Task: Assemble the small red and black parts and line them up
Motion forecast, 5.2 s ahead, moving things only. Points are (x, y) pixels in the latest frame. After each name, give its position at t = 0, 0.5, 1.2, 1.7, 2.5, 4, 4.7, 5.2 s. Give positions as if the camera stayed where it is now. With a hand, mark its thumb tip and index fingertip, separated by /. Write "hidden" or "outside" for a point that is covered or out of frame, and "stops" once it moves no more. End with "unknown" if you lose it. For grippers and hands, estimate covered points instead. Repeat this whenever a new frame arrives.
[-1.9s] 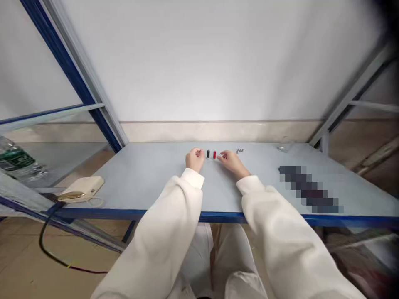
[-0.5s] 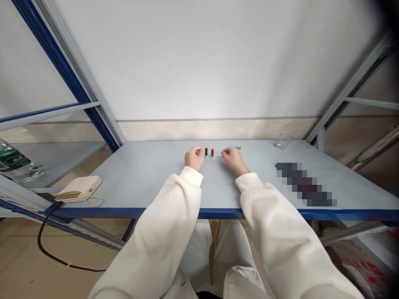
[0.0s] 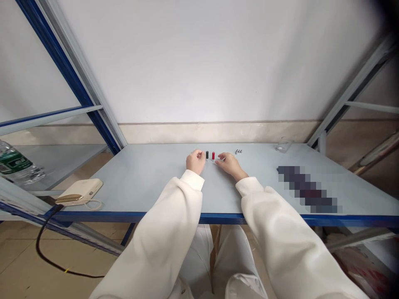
small red binder clip: (213, 155) (214, 155) (215, 153) (214, 154) (212, 154) (210, 153) (215, 157) (222, 150)
left hand: (204, 153)/(204, 157) (205, 154)/(206, 158) (213, 153)/(212, 152) (212, 154)/(211, 153) (209, 154)/(210, 152) (208, 148)/(205, 152) (213, 156)/(211, 157) (215, 164)/(215, 167)
right hand: (217, 161)/(218, 158) (213, 159)/(214, 158) (216, 156)/(212, 154) (221, 146)/(216, 159) (216, 150)/(216, 156) (219, 150)/(217, 153) (212, 161)/(214, 162) (221, 155)/(223, 156)

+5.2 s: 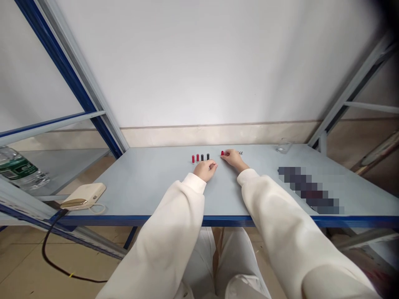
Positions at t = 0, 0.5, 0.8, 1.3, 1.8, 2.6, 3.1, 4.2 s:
small black binder clip: (208, 157) (208, 157) (208, 157) (212, 157) (217, 158) stops
left hand: (216, 166)/(216, 169) (217, 169)/(219, 168) (211, 165)/(208, 152) (209, 159)/(209, 155) (214, 157)/(215, 155) (213, 156)/(214, 154) (212, 155)/(213, 153) (215, 153)/(214, 154)

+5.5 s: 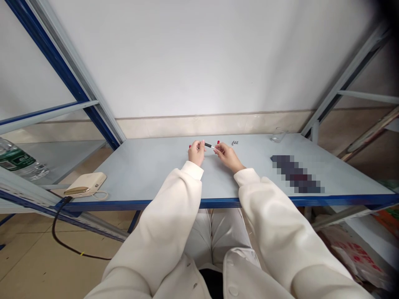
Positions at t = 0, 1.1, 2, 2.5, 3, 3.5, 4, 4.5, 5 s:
small black binder clip: (208, 145) (221, 145) stops
small black binder clip: hidden (199, 147) (199, 147) (199, 147) (199, 147) (205, 146) (212, 145) (209, 145) (208, 143)
left hand: (204, 140)/(204, 147) (212, 151)/(210, 156) (217, 160)/(215, 165) (218, 160)/(216, 166) (209, 154)/(209, 148) (202, 151)/(200, 144) (207, 146)/(209, 144) (204, 143)/(205, 144) (211, 144)/(206, 144)
right hand: (214, 150)/(215, 151) (220, 148)/(222, 150) (220, 149)/(220, 150) (223, 151)/(223, 151) (222, 150)/(223, 151) (224, 151)/(225, 155) (216, 142)/(217, 150) (215, 145)/(217, 149) (214, 146)/(213, 146)

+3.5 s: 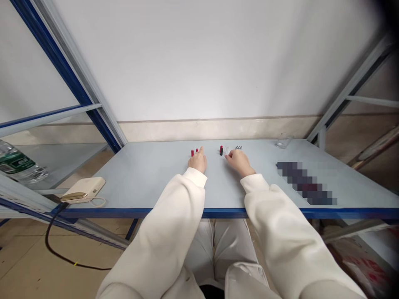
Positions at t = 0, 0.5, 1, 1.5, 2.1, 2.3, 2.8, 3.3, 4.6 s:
small black binder clip: (208, 151) (215, 151) (212, 150) (211, 148) (202, 146) (209, 151) (220, 153) stops
left hand: (204, 157)/(203, 149) (210, 151)/(211, 149) (207, 149)/(208, 149) (214, 149)/(209, 150) (207, 146)/(204, 150) (214, 153)/(211, 154) (221, 157)/(220, 157) (222, 159)/(222, 158) (200, 154)/(201, 152)
right hand: (227, 157)/(228, 160) (220, 147)/(221, 156) (218, 150)/(220, 155) (217, 151)/(217, 152) (224, 158)/(223, 158) (231, 160)/(231, 160) (228, 159)/(228, 159) (227, 158)/(227, 159) (219, 159)/(222, 164)

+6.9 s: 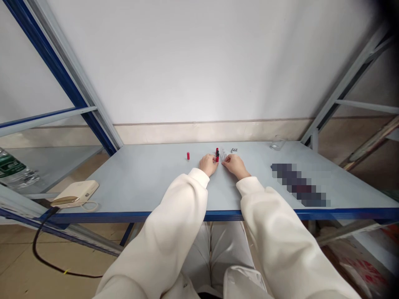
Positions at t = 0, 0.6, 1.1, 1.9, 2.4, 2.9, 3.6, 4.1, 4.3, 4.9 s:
small red binder clip: (188, 156) (189, 157) (190, 158) (208, 155) (207, 154) (204, 154) (205, 157) (216, 163) stops
left hand: (218, 163)/(217, 162) (200, 157)/(200, 147) (187, 157)/(191, 156) (206, 153)/(207, 153) (204, 152)/(206, 152) (203, 149)/(203, 152) (210, 159)/(208, 160) (218, 167)/(217, 168) (220, 168)/(217, 166) (216, 164)/(218, 166)
right hand: (223, 163)/(224, 163) (223, 163)/(224, 163) (223, 165)/(227, 168) (213, 155)/(214, 162) (213, 156)/(212, 160) (211, 158)/(211, 158) (224, 164)/(225, 164) (224, 167)/(224, 168) stops

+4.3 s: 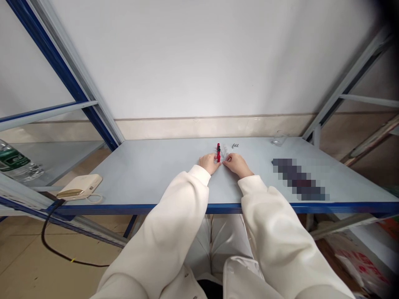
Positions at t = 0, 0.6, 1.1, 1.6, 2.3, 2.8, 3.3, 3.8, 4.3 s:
small red binder clip: (218, 159) (218, 159) (221, 153) (220, 153) (214, 151) (189, 151) stops
left hand: (221, 163)/(218, 161) (218, 159)/(220, 161) (218, 153)/(219, 153) (219, 152)/(221, 149) (218, 154)/(217, 154) (189, 154)/(189, 156) (187, 157)/(187, 157) (206, 154)/(206, 153) (215, 158)/(218, 156)
right hand: (224, 163)/(226, 162) (227, 162)/(226, 163) (227, 163)/(227, 163) (225, 162)/(225, 162) (218, 160)/(218, 160) (217, 159)/(216, 161) (229, 151)/(228, 152) (226, 158)/(229, 157) (225, 157)/(228, 156)

